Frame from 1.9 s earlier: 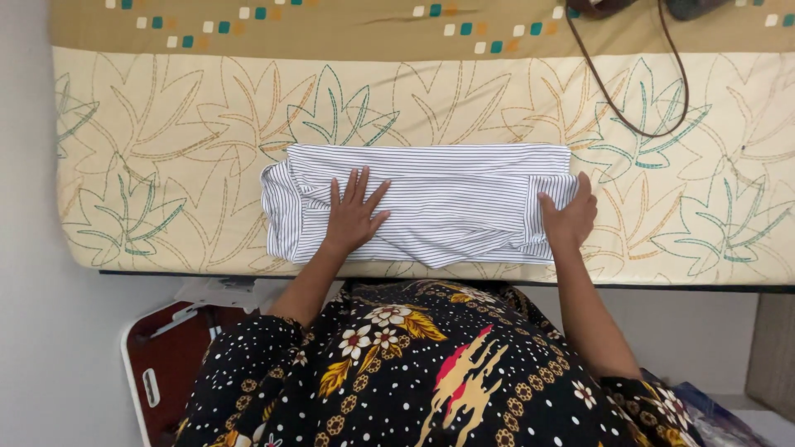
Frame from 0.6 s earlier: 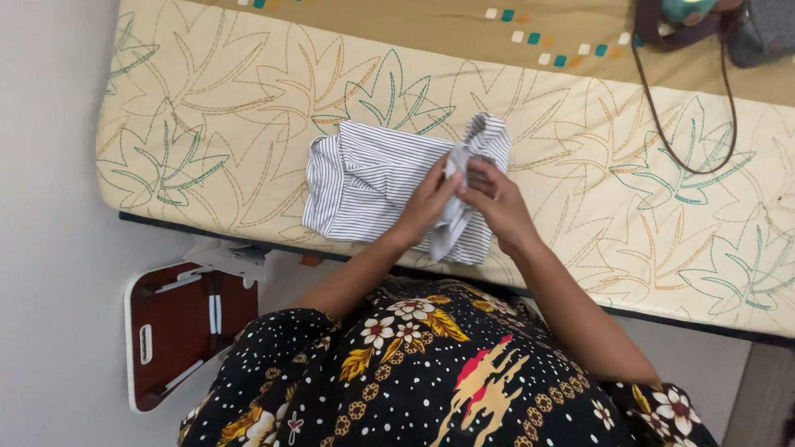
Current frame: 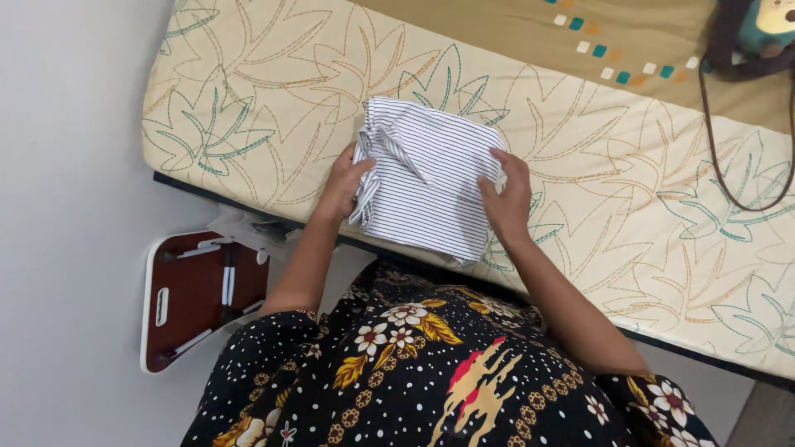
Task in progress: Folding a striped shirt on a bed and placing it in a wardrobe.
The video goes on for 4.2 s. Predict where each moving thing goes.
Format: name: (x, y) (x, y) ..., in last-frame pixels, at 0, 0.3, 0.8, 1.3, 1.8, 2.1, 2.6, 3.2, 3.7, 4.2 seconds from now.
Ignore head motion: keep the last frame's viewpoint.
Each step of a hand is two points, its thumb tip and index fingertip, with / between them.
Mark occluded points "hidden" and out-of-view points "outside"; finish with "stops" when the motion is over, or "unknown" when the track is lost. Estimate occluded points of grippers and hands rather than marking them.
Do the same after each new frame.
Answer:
white striped collared shirt: (429, 178) (417, 181) (422, 172) (496, 139) (545, 138) (517, 195) (513, 190) (522, 194) (522, 185) (520, 182)
left hand: (373, 162)/(376, 142) (352, 144)/(338, 132) (414, 183)/(410, 171) (430, 145)/(419, 82) (463, 171)/(469, 170) (464, 254)/(464, 239) (439, 205)/(435, 203) (480, 157)/(471, 155) (476, 159)/(469, 160) (455, 145)/(449, 145)
right hand: (479, 180)/(488, 152) (481, 191)/(506, 175) (483, 174)/(486, 166) (553, 136)/(548, 116) (634, 171)/(624, 173) (588, 251)/(579, 245) (528, 259)/(525, 229) (490, 148)/(511, 124) (554, 127)/(544, 114) (513, 114)/(513, 103)

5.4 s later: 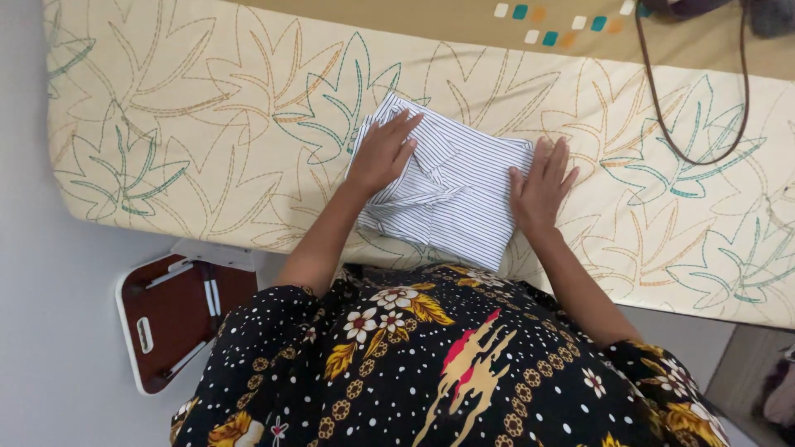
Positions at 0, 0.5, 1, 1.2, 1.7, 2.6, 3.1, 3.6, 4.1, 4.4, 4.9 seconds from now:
white striped collared shirt: (443, 180) (445, 176) (444, 183) (443, 182) (449, 183) (450, 186) (451, 194) (451, 192) (450, 192) (450, 190) (449, 184)
left hand: (414, 146)/(417, 119) (398, 198)/(398, 169) (350, 200)/(342, 183) (361, 226)/(352, 215) (368, 235)/(367, 231) (383, 205)/(374, 195) (387, 207)/(374, 186) (383, 211)/(373, 190) (374, 197)/(369, 188) (363, 192)/(358, 185) (382, 223)/(369, 195)
right hand: (512, 169)/(544, 140) (425, 217)/(427, 180) (501, 220)/(532, 192) (492, 225)/(529, 197) (497, 238)/(533, 195) (439, 211)/(447, 177) (400, 148)/(372, 142) (426, 131)/(392, 126) (400, 122)/(395, 120) (418, 119)/(400, 111) (466, 269)/(466, 233)

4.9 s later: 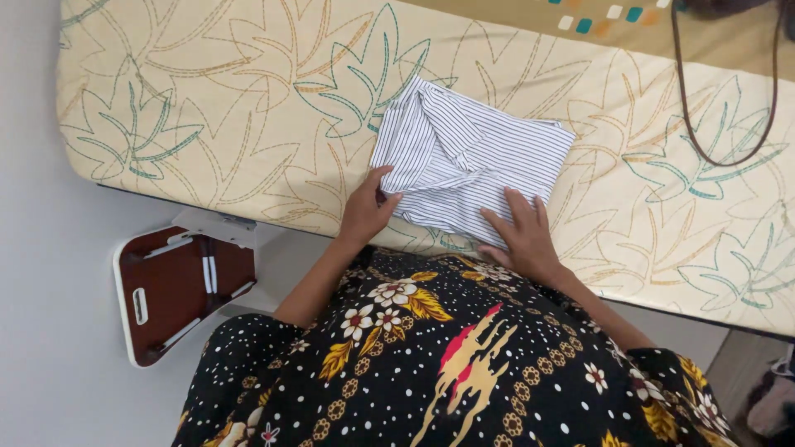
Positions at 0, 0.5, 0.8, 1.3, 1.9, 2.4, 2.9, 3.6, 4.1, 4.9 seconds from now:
white striped collared shirt: (470, 161) (469, 164) (469, 166) (469, 165) (468, 166) (468, 166) (468, 166) (468, 166) (465, 165) (507, 167)
left hand: (400, 196)/(388, 166) (413, 203)/(390, 165) (434, 230)/(442, 200) (411, 231)/(430, 213) (474, 169)/(465, 119) (462, 146)/(458, 102) (457, 137)/(455, 96) (446, 212)/(453, 173) (397, 182)/(379, 143) (445, 107)/(440, 79)
right hand: (482, 248)/(486, 211) (504, 225)/(499, 214) (503, 228)/(498, 217) (493, 254)/(489, 236) (497, 172)/(520, 141) (489, 165)/(512, 133) (533, 156)/(563, 134) (503, 183)/(534, 150) (524, 153)/(541, 131) (542, 234)/(546, 240)

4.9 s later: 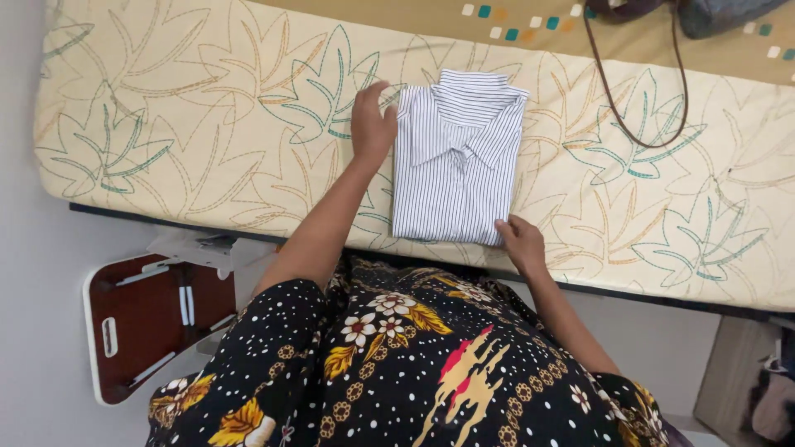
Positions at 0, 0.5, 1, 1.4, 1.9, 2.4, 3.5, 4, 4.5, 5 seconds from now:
white striped collared shirt: (457, 161) (453, 158) (470, 141) (459, 153) (458, 155) stops
left hand: (392, 107)/(384, 82) (402, 121)/(393, 124) (412, 91)/(409, 95) (407, 179)/(393, 161) (403, 201)/(398, 194) (406, 205)/(398, 215) (448, 184)/(438, 143) (444, 159)/(432, 117) (411, 175)/(391, 150) (416, 190)/(406, 174)
right hand: (497, 222)/(503, 229) (502, 147)/(507, 146) (533, 125)/(534, 124) (504, 209)/(503, 210) (508, 215)/(506, 221) (506, 218)/(514, 232) (491, 177)/(524, 151) (505, 186)/(535, 163) (500, 181)/(524, 168) (495, 194)/(502, 185)

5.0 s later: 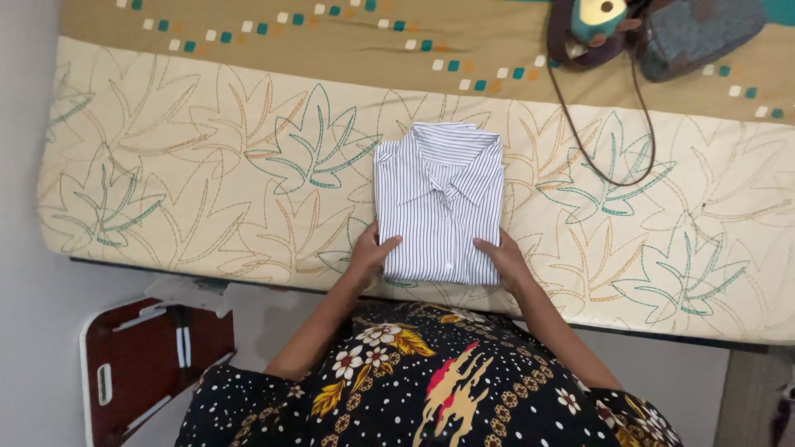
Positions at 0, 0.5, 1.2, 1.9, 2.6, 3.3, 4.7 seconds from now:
white striped collared shirt: (440, 206) (443, 232) (510, 299) (655, 430) outside outside outside
left hand: (399, 237)/(391, 220) (402, 262)/(399, 228) (461, 290)/(485, 250) (623, 398)/(664, 370) outside outside outside
right hand: (476, 238)/(484, 227) (484, 267)/(489, 247) (522, 355)/(537, 338) outside outside outside outside

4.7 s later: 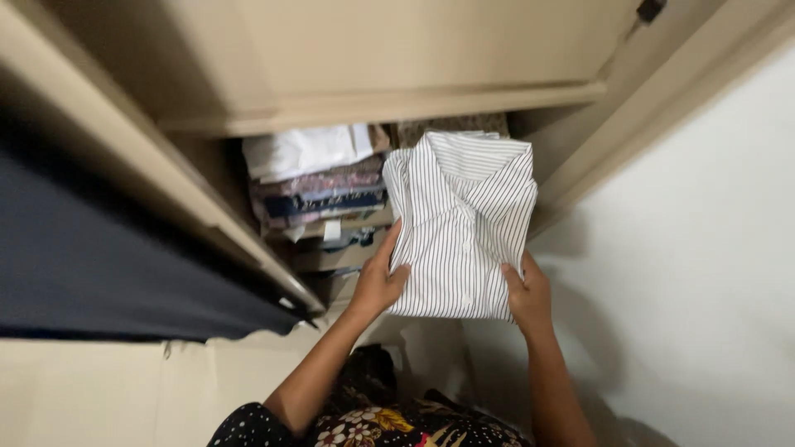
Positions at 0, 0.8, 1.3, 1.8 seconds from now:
white striped collared shirt: (460, 226) (465, 174) stops
left hand: (405, 267)/(397, 219) (420, 190)/(402, 148) (419, 180)/(399, 144) (449, 165)/(434, 135)
right hand: (507, 265)/(508, 243) (510, 172)/(511, 153) (510, 159)/(522, 133) (470, 163)/(481, 133)

